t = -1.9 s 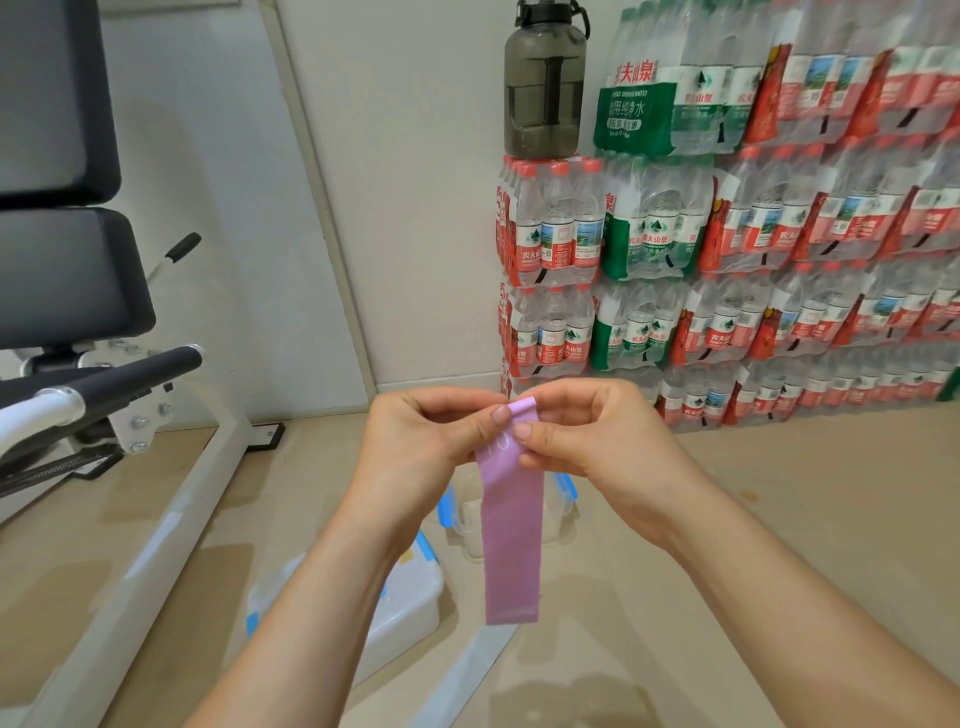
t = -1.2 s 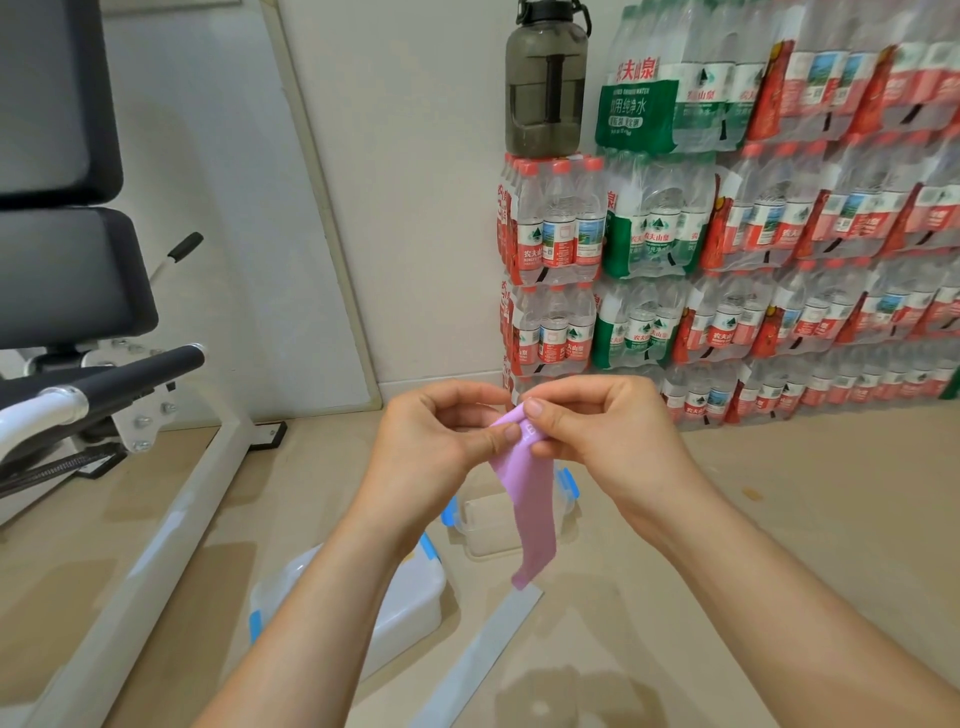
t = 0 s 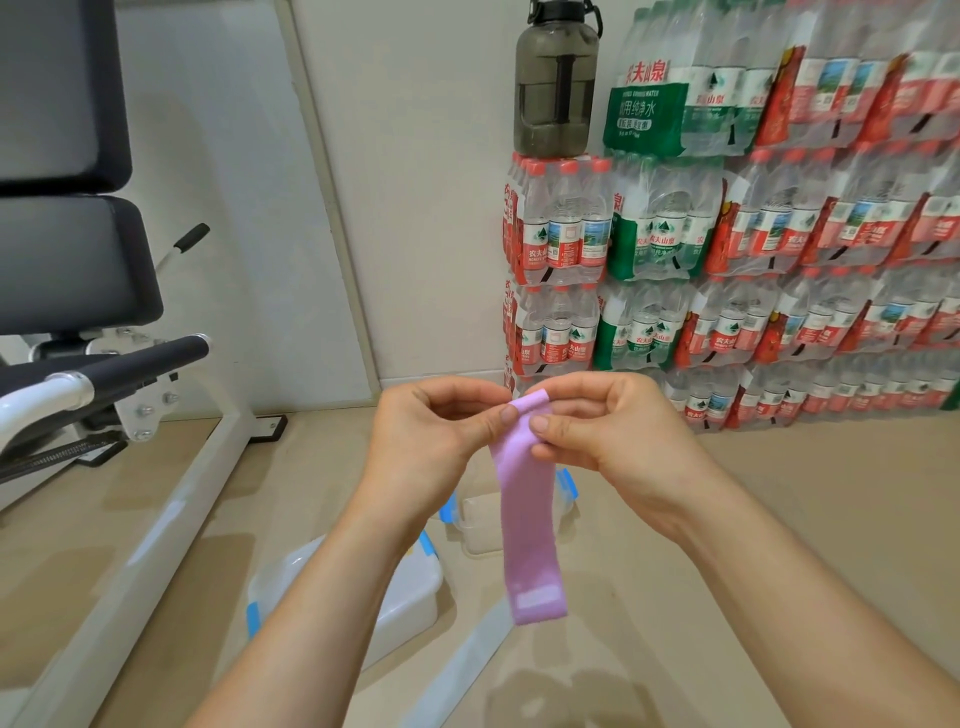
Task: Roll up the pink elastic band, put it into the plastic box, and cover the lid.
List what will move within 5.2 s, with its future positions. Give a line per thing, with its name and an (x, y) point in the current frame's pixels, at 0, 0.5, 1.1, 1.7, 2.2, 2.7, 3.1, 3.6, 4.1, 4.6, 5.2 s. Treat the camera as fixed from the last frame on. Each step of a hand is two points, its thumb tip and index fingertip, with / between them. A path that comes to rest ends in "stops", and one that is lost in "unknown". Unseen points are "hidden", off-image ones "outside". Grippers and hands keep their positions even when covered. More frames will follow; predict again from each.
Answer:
pink elastic band: (526, 503) (544, 484) (547, 479) (548, 499) (524, 497) (529, 509) (520, 492) (513, 488) (549, 514) (558, 553) (540, 497)
left hand: (517, 410)/(512, 399) (523, 416)/(523, 401) (523, 432)/(535, 379) (505, 460)/(541, 426) (499, 444)/(508, 433) (527, 409)/(532, 408) (527, 423)/(531, 402) (532, 415)/(531, 398) (526, 514)/(557, 405) (543, 548)/(557, 469) (521, 510)/(555, 418)
right hand: (530, 425)/(522, 399) (540, 396)/(534, 388) (529, 420)/(523, 377) (524, 442)/(506, 398) (527, 443)/(517, 412) (538, 411)/(531, 394) (533, 409)/(528, 406) (532, 412)/(527, 394) (535, 452)/(510, 399) (542, 511)/(500, 436) (532, 448)/(514, 415)

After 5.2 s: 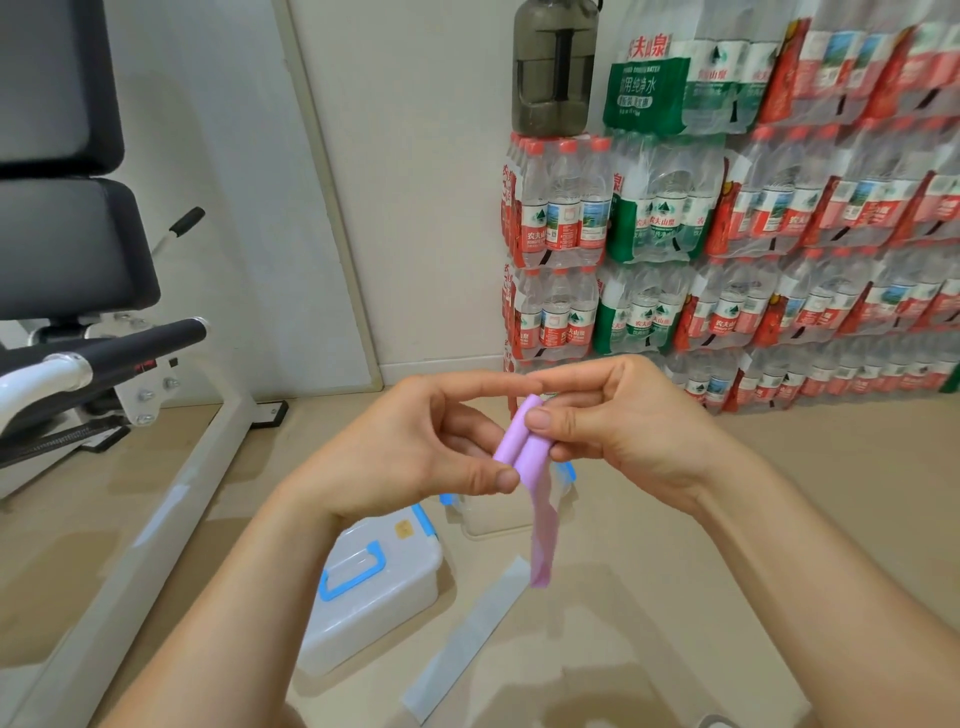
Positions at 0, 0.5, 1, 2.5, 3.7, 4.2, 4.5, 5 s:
pink elastic band: (534, 473) (543, 468) (538, 469) (538, 461) (548, 455) (530, 465) (533, 459) (528, 473)
left hand: (515, 485)/(548, 395) (517, 417)/(521, 399) (526, 421)/(522, 395) (526, 384)/(526, 372) (513, 400)/(518, 381) (507, 412)/(513, 397) (534, 414)/(523, 396) (535, 407)/(522, 390)
right hand: (526, 424)/(509, 393) (534, 391)/(522, 383) (533, 398)/(530, 380) (535, 384)/(532, 373) (534, 412)/(525, 384) (533, 414)/(521, 378) (533, 401)/(533, 377) (533, 394)/(527, 394)

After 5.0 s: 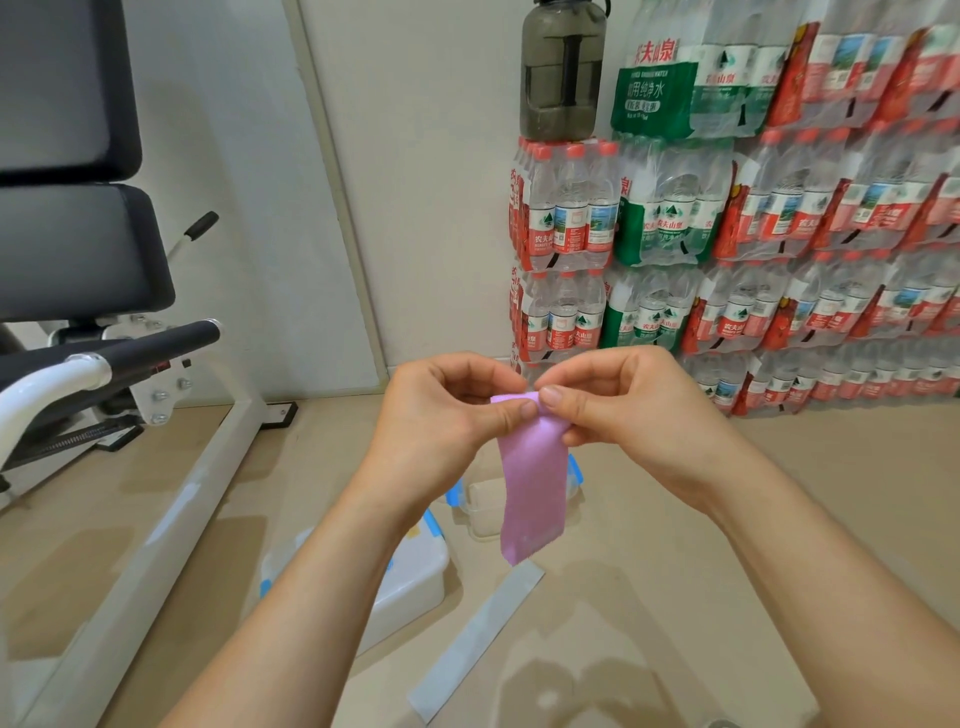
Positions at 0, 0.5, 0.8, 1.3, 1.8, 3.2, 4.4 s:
pink elastic band: (534, 471) (546, 470) (540, 451) (535, 448) (534, 450) (547, 452) (538, 443)
left hand: (541, 406)/(528, 390) (548, 389)/(522, 362) (547, 430)/(551, 420) (545, 417)/(546, 403) (529, 388)/(539, 403) (536, 399)/(521, 386) (550, 430)/(520, 386)
right hand: (539, 394)/(533, 394) (554, 418)/(529, 413) (555, 409)/(537, 391) (535, 417)/(546, 405) (538, 411)/(530, 396) (545, 386)/(539, 381) (550, 402)/(569, 383)

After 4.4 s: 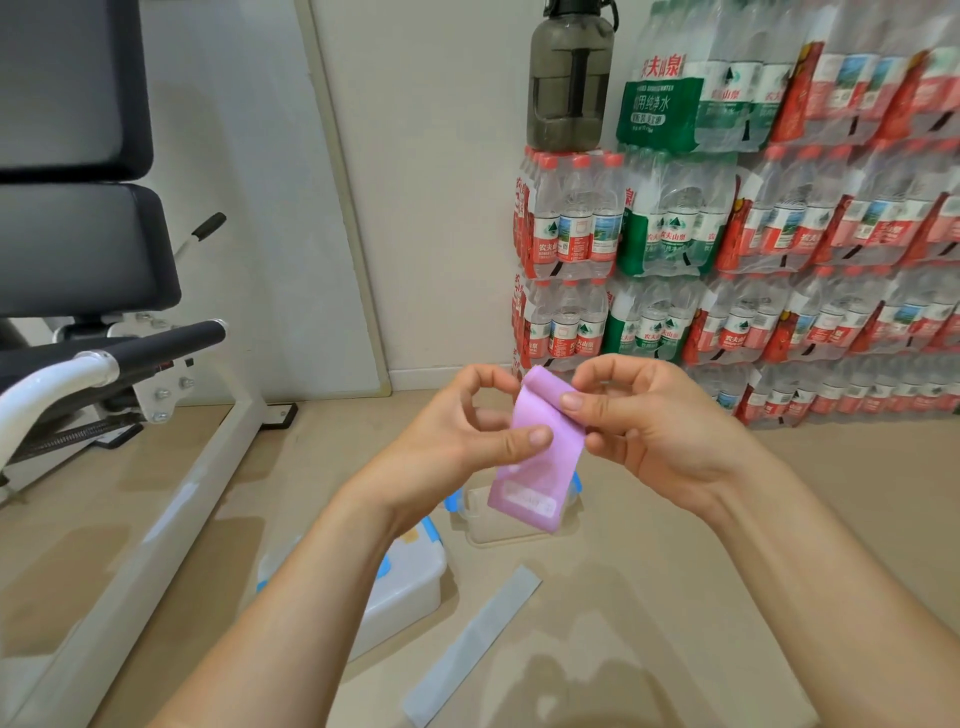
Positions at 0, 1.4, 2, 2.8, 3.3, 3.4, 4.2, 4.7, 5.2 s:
pink elastic band: (542, 450) (546, 372) (559, 403) (553, 471) (526, 460) (529, 462) (545, 475) (564, 384) (561, 386)
left hand: (554, 438)/(524, 393) (487, 438)/(552, 359) (536, 409)/(529, 359) (581, 529)/(612, 433) (539, 488)/(553, 384) (542, 472)/(555, 378) (516, 499)/(547, 399) (558, 411)/(521, 403) (548, 400)/(541, 418)
right hand: (554, 410)/(574, 392) (542, 380)/(533, 374) (550, 424)/(567, 377) (562, 471)/(530, 434) (541, 464)/(513, 458) (537, 459)/(513, 453) (532, 416)/(517, 455) (577, 347)/(559, 360) (568, 360)/(567, 360)

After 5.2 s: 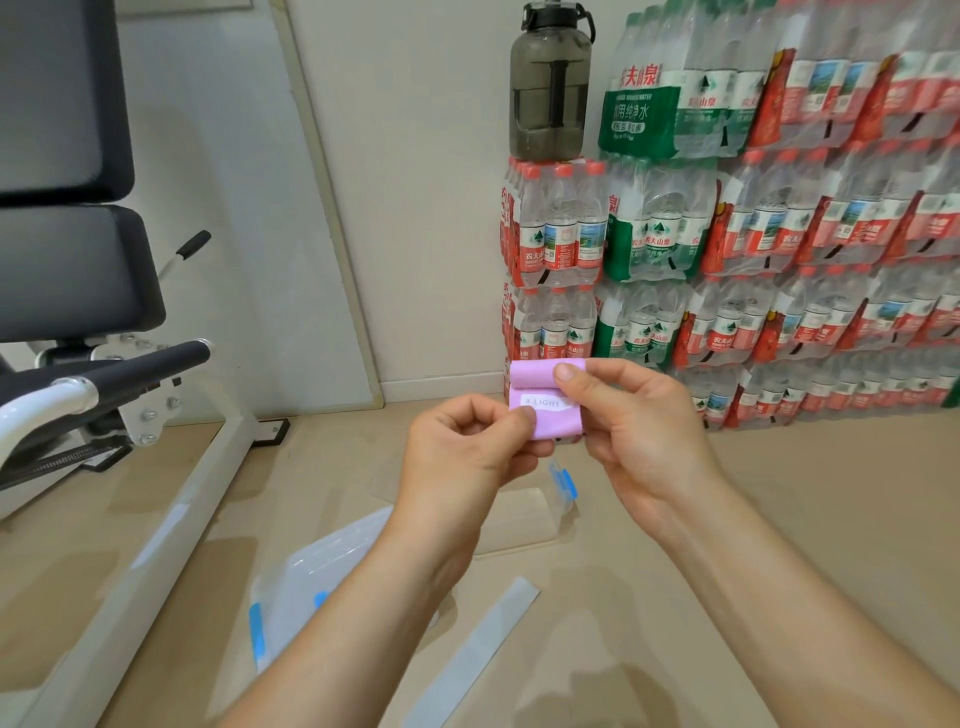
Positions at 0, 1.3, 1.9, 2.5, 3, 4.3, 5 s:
pink elastic band: (546, 398) (512, 410) (504, 408) (511, 407) (540, 454) (527, 403) (560, 552)
left hand: (533, 413)/(526, 433) (516, 409)/(506, 402) (519, 409)/(504, 410) (507, 424)/(480, 408) (544, 402)/(544, 378) (513, 431)/(506, 424) (553, 481)/(548, 488)
right hand: (553, 372)/(552, 371) (542, 358)/(513, 406) (526, 401)/(507, 398) (511, 400)/(515, 373) (513, 421)/(518, 358) (558, 400)/(522, 391) (532, 522)/(555, 469)

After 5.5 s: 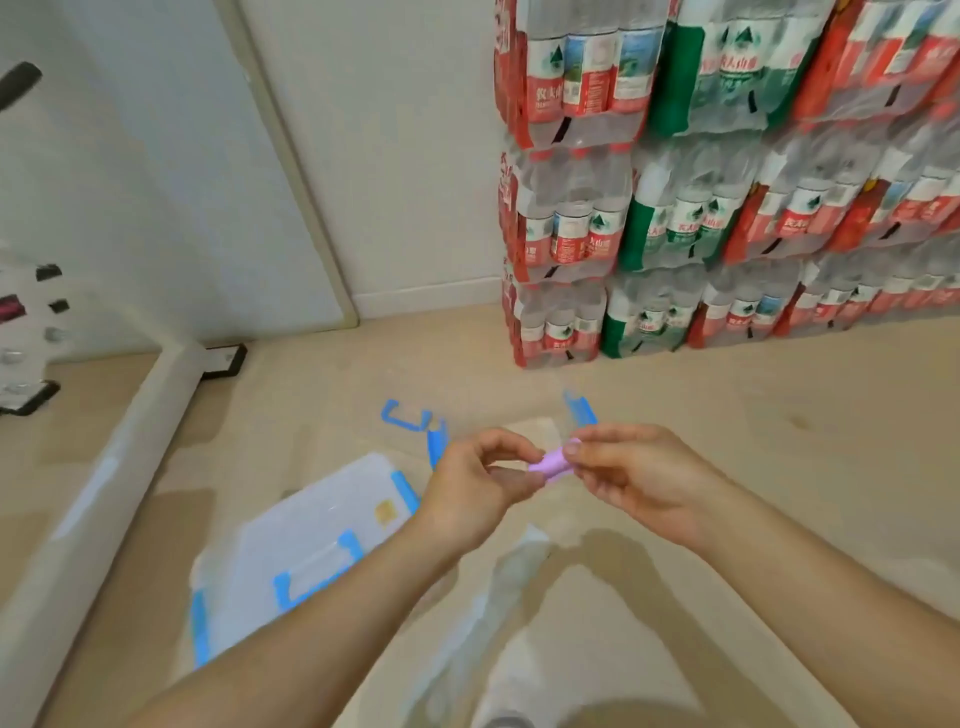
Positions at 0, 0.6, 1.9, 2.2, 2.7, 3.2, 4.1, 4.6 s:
pink elastic band: (554, 461) (549, 441) (514, 472) stops
clear plastic box with blue latches: (513, 428) (533, 452) (588, 469) stops
clear lid with blue handle: (406, 413) (406, 413) (406, 413) (406, 413) (406, 413) (411, 411) (463, 296) (572, 424)
left hand: (542, 484)/(538, 466) (487, 470)/(488, 459) (499, 473)/(494, 440) (496, 473)/(493, 440) (492, 469)/(491, 438) (444, 463)/(449, 450) (428, 330)/(428, 320) (490, 447)/(494, 436)
right hand: (564, 452)/(565, 437) (556, 439)/(549, 436) (513, 475)/(516, 465) (516, 469)/(524, 463) (528, 462)/(526, 460) (540, 429)/(531, 433) (557, 326)/(563, 328) (661, 418)/(656, 404)

